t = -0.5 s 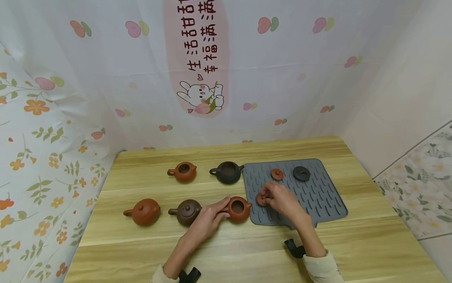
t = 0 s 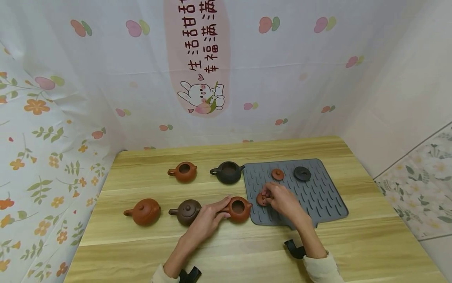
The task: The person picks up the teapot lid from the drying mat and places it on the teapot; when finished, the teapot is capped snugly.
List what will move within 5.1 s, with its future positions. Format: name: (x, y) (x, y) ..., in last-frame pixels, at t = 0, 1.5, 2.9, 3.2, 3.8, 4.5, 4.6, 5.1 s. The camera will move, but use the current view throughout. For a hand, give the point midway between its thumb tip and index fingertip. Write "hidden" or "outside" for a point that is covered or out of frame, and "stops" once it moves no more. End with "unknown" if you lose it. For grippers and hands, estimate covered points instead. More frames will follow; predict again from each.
larger red clay teapot lid: (263, 199) (242, 202) (237, 206) stops
left hand: (233, 207) (233, 206) (233, 206) (233, 206) (225, 188) (218, 166) (218, 165) (221, 168)
right hand: (267, 200) (246, 201) (241, 207) (242, 207) (258, 197) (303, 175) (306, 173) (308, 173)

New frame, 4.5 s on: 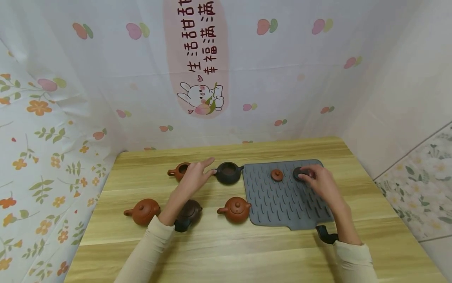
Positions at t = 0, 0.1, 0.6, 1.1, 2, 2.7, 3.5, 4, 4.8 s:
black teapot lid: (301, 174) (301, 174) (300, 174) (300, 173) (300, 173) (299, 173) (296, 173) (290, 173) (276, 170)
right hand: (302, 175) (306, 173) (307, 173) (306, 174) (307, 173) (304, 173) (300, 173) (294, 173) (280, 171)

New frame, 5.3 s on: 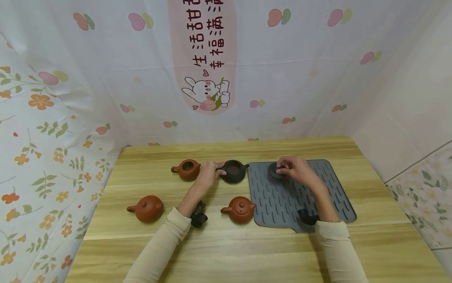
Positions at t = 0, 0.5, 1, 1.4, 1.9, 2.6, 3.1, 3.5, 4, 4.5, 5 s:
black teapot lid: (276, 170) (260, 169) (241, 166) (235, 166) (232, 166) stops
left hand: (228, 167) (227, 167) (228, 167) (228, 167) (227, 167) (227, 167) (193, 158) (182, 162) stops
right hand: (279, 170) (264, 170) (243, 167) (237, 167) (235, 166) (235, 165) (275, 162) (282, 169) (284, 173) stops

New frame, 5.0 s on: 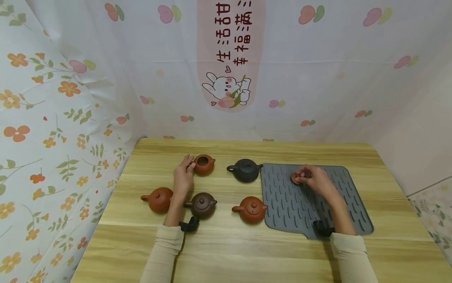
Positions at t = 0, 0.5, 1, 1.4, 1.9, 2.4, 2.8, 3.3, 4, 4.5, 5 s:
small red clay teapot lid: (297, 178) (296, 178) (294, 176) (285, 167) (276, 166) (266, 164) (251, 164) (236, 163) (223, 165) (218, 164) (210, 165)
right hand: (300, 178) (301, 178) (297, 175) (287, 167) (279, 167) (269, 165) (253, 164) (237, 164) (224, 166) (218, 165) (211, 167)

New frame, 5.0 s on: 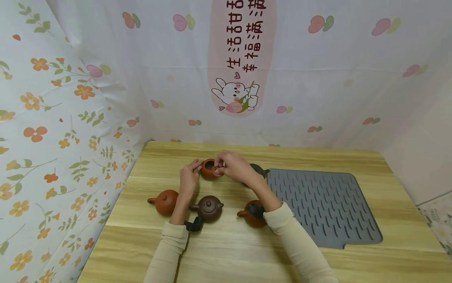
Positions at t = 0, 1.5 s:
right hand: (218, 170) (211, 163)

